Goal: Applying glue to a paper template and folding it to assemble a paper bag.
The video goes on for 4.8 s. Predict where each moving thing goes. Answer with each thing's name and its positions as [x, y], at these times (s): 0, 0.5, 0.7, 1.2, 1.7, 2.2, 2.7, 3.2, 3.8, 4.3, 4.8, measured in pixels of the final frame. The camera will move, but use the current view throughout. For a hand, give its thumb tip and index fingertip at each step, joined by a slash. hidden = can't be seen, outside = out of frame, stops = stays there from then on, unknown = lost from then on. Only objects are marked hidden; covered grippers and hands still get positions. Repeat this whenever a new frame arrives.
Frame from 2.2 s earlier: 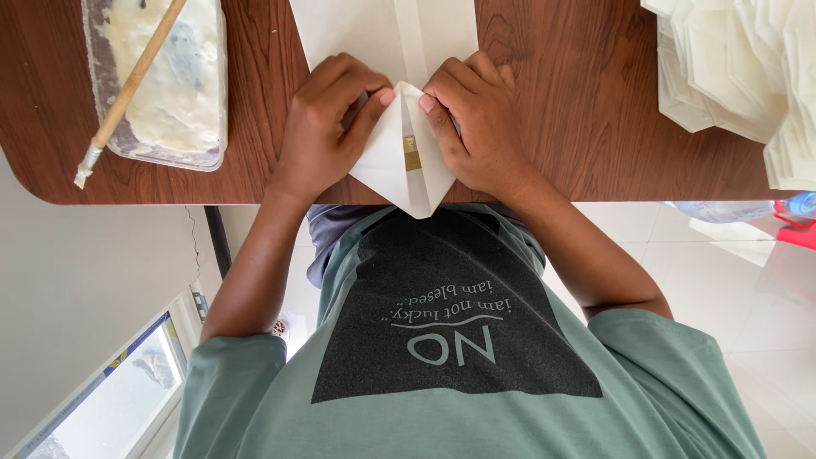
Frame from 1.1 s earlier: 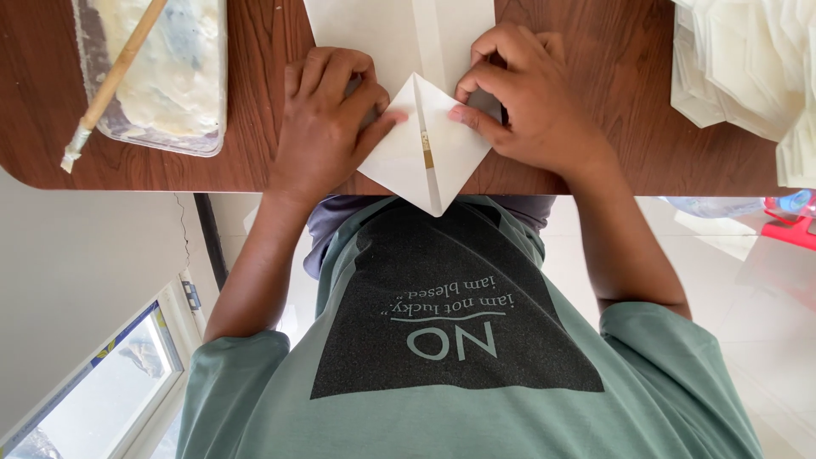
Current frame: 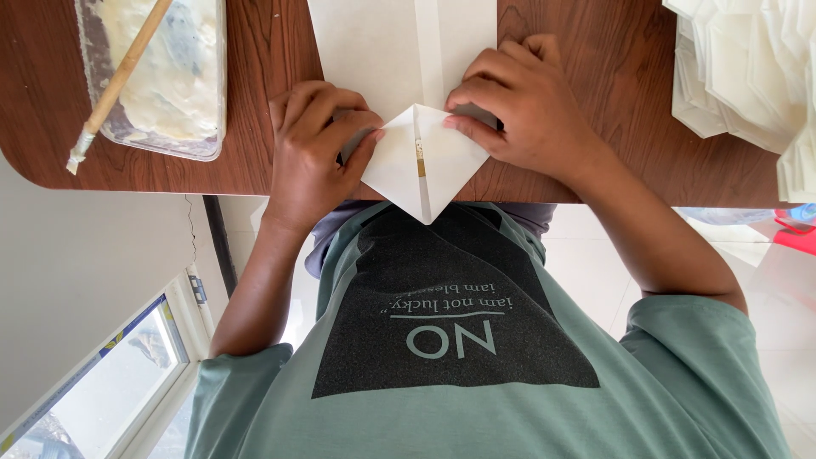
white paper bag on a yellow card template: [411, 77] [409, 84] [408, 86] [411, 92] [413, 102] [415, 103] [416, 104] [415, 104] [416, 105] [421, 108] [424, 110]
left hand: [377, 124]/[378, 129] [369, 135]/[388, 133] [370, 139]/[384, 147] [375, 168]/[398, 153] [396, 199]/[405, 161] [402, 196]/[396, 192] [392, 197]/[402, 196] [403, 193]/[397, 185] [395, 205]/[387, 196] [393, 209]/[396, 199] [395, 212]/[395, 200]
right hand: [442, 113]/[457, 102] [434, 135]/[423, 139] [435, 155]/[424, 153] [443, 173]/[423, 157] [446, 194]/[438, 176] [442, 187]/[462, 192] [439, 199]/[440, 200] [437, 178]/[455, 186] [449, 195]/[450, 188] [465, 193]/[461, 195] [474, 186]/[458, 208]

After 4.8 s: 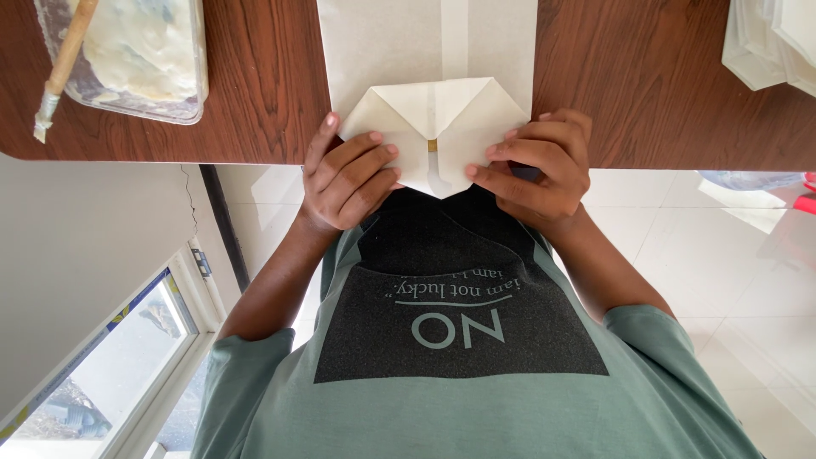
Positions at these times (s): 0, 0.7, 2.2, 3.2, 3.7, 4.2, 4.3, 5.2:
white paper bag on a yellow card template: [431, 59] [429, 54] [428, 48] [432, 32] [432, 35] [432, 24] [430, 11] outside
left hand: [398, 180]/[399, 167] [422, 144]/[414, 144] [415, 139]/[427, 109] [403, 151]/[403, 134] [409, 157]/[423, 116] [431, 154]/[435, 90] [433, 151]/[431, 71] [160, 10]/outside
right hand: [488, 149]/[469, 175] [449, 133]/[451, 131] [445, 110]/[461, 118] [453, 164]/[468, 170] [442, 164]/[435, 120] [440, 148]/[433, 98] [448, 134]/[435, 78] [438, 68]/[438, 49]

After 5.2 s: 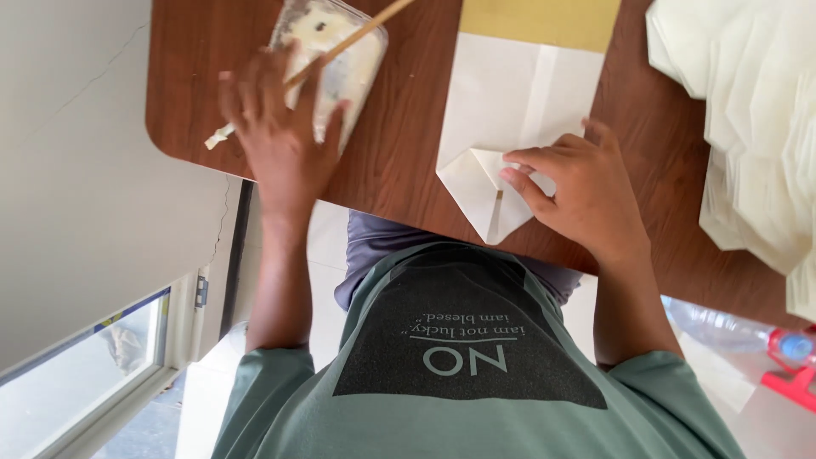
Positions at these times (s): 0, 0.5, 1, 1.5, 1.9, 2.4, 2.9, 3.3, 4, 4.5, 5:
white paper bag on a yellow card template: [520, 108] [511, 86] [511, 86] [511, 86] [511, 86] [511, 86] [511, 86] [514, 150] stops
wooden glue brush: [325, 59] [393, 127] [421, 103] [388, 115] [390, 118] [474, 82] [661, 196] [642, 276] [639, 276] [623, 265] [629, 261]
left hand: [344, 92]/[320, 52] [356, 105]/[354, 94] [348, 145]/[214, 84] [356, 150]/[243, 89] [355, 149]/[249, 90] [357, 145]/[242, 86] [467, 206]/[482, 181] [479, 187]/[504, 161] [476, 187]/[503, 160] [474, 187]/[501, 161] [467, 185]/[501, 161]
right hand: [509, 172]/[511, 161] [413, 181]/[434, 105] [417, 113]/[416, 99] [400, 124]/[394, 107] [391, 127]/[388, 116] [516, 80]/[496, 83] [709, 212]/[643, 215] [614, 273]/[598, 261] [594, 264]/[574, 255] [564, 247]/[555, 235] [563, 246]/[555, 239]

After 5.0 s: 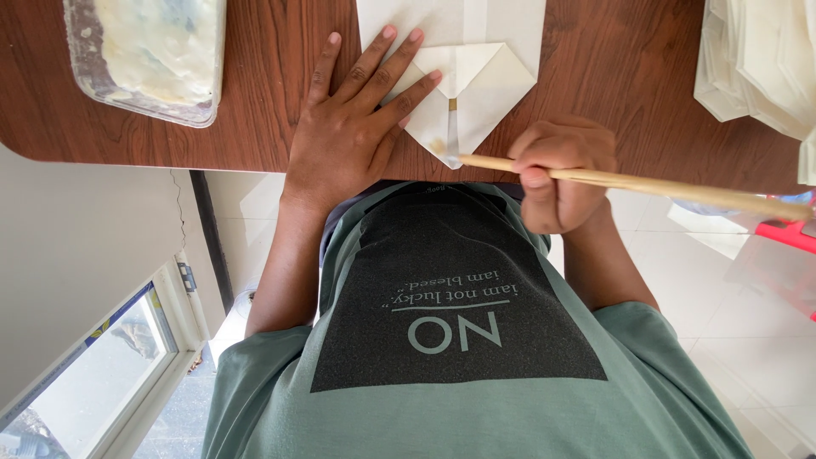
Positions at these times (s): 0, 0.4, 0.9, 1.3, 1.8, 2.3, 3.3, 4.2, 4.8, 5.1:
wooden glue brush: [612, 181] [596, 173] [614, 183] [602, 215] [663, 183] [635, 236] [603, 246] [647, 229] [605, 197] [641, 197]
right hand: [529, 172]/[520, 161] [514, 164]/[500, 148] [530, 173]/[523, 168] [539, 186]/[532, 176] [654, 172]/[640, 165] [604, 229]/[574, 214] [561, 226]/[544, 217] [622, 218]/[609, 196] [560, 184]/[530, 169] [595, 191]/[557, 184]

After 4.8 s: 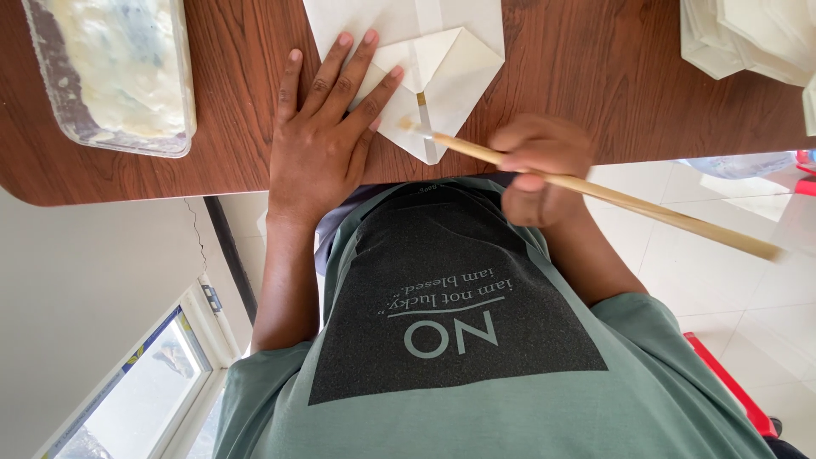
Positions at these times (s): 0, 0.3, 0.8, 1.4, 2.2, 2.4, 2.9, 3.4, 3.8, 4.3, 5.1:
white paper bag on a yellow card template: [414, 46] [413, 48] [412, 43] [411, 49] [410, 61] [409, 61] outside outside outside outside [407, 25]
wooden glue brush: [576, 185] [611, 180] [633, 199] [595, 201] [584, 171] [612, 161] [462, 146] [138, 89] [83, 67] [89, 35] [89, 35]
left hand: [375, 112]/[400, 65] [376, 110]/[398, 65] [377, 112]/[399, 66] [377, 112]/[399, 66] [365, 109]/[387, 61] [366, 113]/[387, 64] [366, 171]/[352, 156] [96, 153]/[97, 145] [49, 122]/[41, 122] [215, 161]/[209, 149] [404, 143]/[372, 66]
right hand: [527, 177]/[500, 163] [561, 180]/[528, 176] [594, 196]/[561, 180] [550, 189]/[529, 172] [545, 168]/[505, 151] [541, 165]/[512, 158] [429, 153]/[444, 139] outside outside outside [442, 155]/[435, 151]

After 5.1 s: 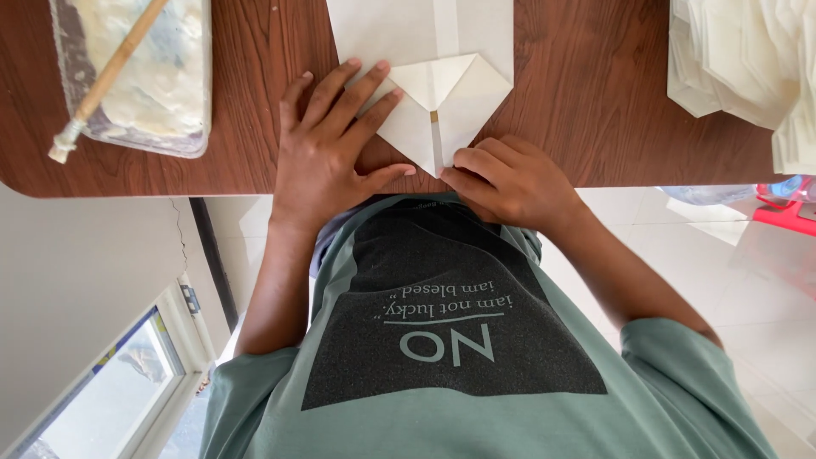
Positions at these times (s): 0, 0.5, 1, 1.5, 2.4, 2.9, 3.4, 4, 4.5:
white paper bag on a yellow card template: [426, 54] [423, 47] [420, 45] [418, 41] [420, 41] [417, 33] [416, 29] stops
left hand: [423, 163]/[398, 91] [421, 142]/[392, 94] [410, 142]/[385, 146] [398, 133]/[385, 137] [420, 120]/[411, 83] [430, 118]/[412, 88] [424, 111]/[411, 89] [417, 114]/[427, 88] [416, 126]/[407, 62]
right hand: [455, 176]/[448, 171] [451, 127]/[452, 122] [461, 131]/[473, 131] [462, 115]/[473, 117] [448, 104]/[455, 97] [444, 102]/[448, 100] [446, 95]/[446, 101] [463, 121]/[467, 68] [447, 113]/[452, 56]

